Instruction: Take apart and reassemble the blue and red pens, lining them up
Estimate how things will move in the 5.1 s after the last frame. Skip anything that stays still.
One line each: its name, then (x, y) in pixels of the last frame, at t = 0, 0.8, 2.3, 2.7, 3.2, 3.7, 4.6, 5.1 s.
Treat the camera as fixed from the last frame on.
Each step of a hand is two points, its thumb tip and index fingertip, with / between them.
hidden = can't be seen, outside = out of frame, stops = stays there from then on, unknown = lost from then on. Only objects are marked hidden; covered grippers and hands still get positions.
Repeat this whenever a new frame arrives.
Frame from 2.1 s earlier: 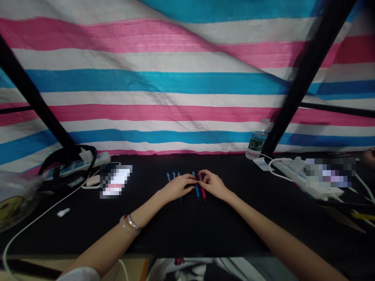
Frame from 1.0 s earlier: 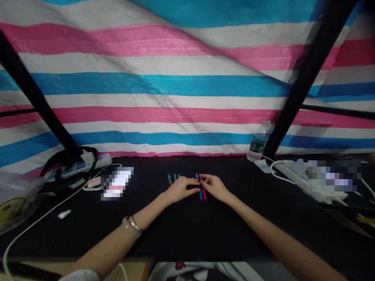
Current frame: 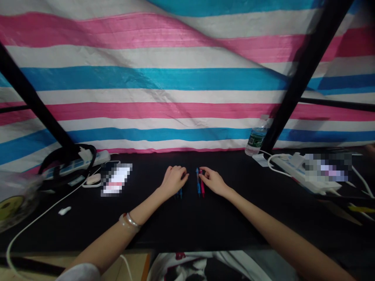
blue pen: (180, 192) (191, 177) (191, 172) (198, 164) (193, 167) stops
left hand: (188, 174)/(186, 176) (190, 178)/(183, 175) (191, 177)/(192, 175) (189, 173)/(191, 172) (188, 169)/(187, 167) (187, 168)/(183, 169) (191, 171)/(184, 176) (190, 171)/(185, 171)
right hand: (200, 175)/(198, 170) (195, 182)/(193, 174) (202, 172)/(198, 163) (208, 167)/(206, 155) (207, 169)/(200, 166) (207, 172)/(198, 165) (207, 170)/(201, 167) (204, 171)/(198, 167)

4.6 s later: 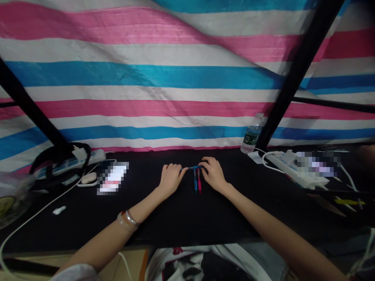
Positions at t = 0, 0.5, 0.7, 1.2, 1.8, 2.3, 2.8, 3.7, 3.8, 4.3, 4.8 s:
blue pen: (192, 168) (190, 167) (191, 167) (192, 167) (191, 167) (192, 168) (193, 168) (175, 163) stops
left hand: (188, 169)/(181, 174) (187, 169)/(182, 169) (183, 168)/(185, 168) (187, 170)/(185, 170) (185, 170)/(187, 167) (187, 171)/(186, 171) (188, 171)/(186, 172) (178, 161)/(180, 165) (177, 160)/(180, 165) stops
right hand: (203, 168)/(198, 165) (201, 168)/(195, 165) (200, 169)/(194, 165) (201, 168)/(196, 165) (200, 169)/(197, 168) (198, 170)/(194, 166) (204, 169)/(199, 168) (209, 160)/(208, 159) (210, 159)/(209, 159) (215, 159)/(215, 161) (214, 159)/(212, 160)

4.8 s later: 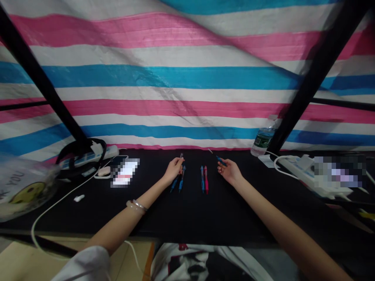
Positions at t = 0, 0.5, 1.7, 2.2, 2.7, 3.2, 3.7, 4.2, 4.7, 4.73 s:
blue pen: (181, 159) (192, 165) (200, 165) stops
left hand: (184, 158)/(185, 162) (193, 168)/(195, 167) (193, 169)/(195, 168) stops
right hand: (222, 159)/(220, 161) (220, 159)/(220, 160) (210, 166)/(210, 164) (211, 168)/(207, 164) (210, 166)/(207, 165) (209, 164)/(209, 170) (212, 161)/(213, 169) (211, 162)/(218, 172) (212, 164)/(216, 169) (212, 164)/(216, 169)

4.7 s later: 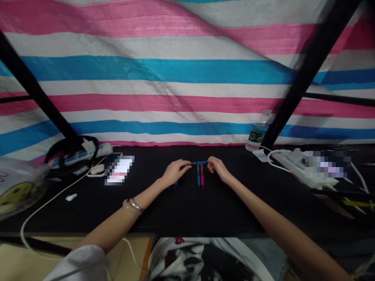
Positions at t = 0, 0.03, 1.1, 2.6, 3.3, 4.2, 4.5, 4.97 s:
blue pen: (196, 163) (196, 163) (196, 164) (188, 159) (188, 166) (187, 167) (188, 167) (187, 164)
left hand: (190, 167)/(192, 164) (190, 167)/(192, 164) (191, 168)/(192, 165) (187, 157)/(188, 158) (188, 160)/(182, 150) (187, 158)/(183, 151) (188, 159)/(183, 152) (185, 157)/(179, 148)
right hand: (208, 159)/(211, 165) (208, 160)/(211, 165) (206, 157)/(214, 168) (201, 162)/(207, 174) stops

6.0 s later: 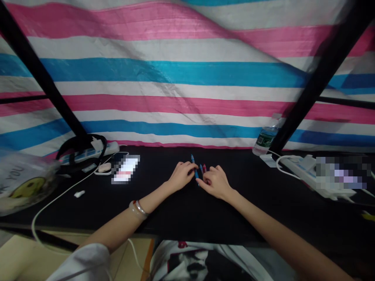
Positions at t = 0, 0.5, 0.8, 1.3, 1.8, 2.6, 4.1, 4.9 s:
red pen: (205, 170) (208, 179) stops
blue pen: (202, 170) (202, 170) (202, 170) (202, 170) (202, 170) (206, 179) stops
blue pen: (195, 169) (200, 177) stops
blue pen: (182, 182) (182, 182) (182, 182) (182, 182) (182, 182) (182, 182) hidden (187, 167)
left hand: (194, 172)/(199, 170) (198, 179)/(204, 176) (198, 179)/(204, 175) (198, 178)/(205, 177) (198, 179)/(203, 180) (199, 177)/(204, 177) (199, 180)/(204, 178) (189, 169)/(185, 169)
right hand: (198, 179)/(207, 185) (206, 172)/(205, 169) (207, 172)/(205, 169) (206, 172)/(205, 168) (206, 172)/(205, 168) (206, 173)/(204, 168) (207, 175)/(204, 166) (208, 171)/(206, 165)

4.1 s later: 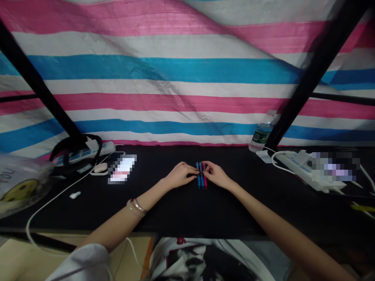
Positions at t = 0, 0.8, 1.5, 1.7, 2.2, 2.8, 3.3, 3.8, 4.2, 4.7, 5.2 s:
blue pen: hidden (184, 165) (186, 160) (186, 157) (195, 164) stops
left hand: (196, 178)/(201, 175) (186, 168)/(182, 167) (187, 161)/(185, 165) (188, 159)/(186, 159) (195, 170)/(199, 166) (194, 166)/(195, 165) (192, 163)/(191, 163) stops
right hand: (204, 173)/(201, 164) (205, 168)/(203, 162) (205, 168)/(203, 163) (205, 167)/(203, 162) (210, 163)/(202, 156) (208, 164)/(202, 162) stops

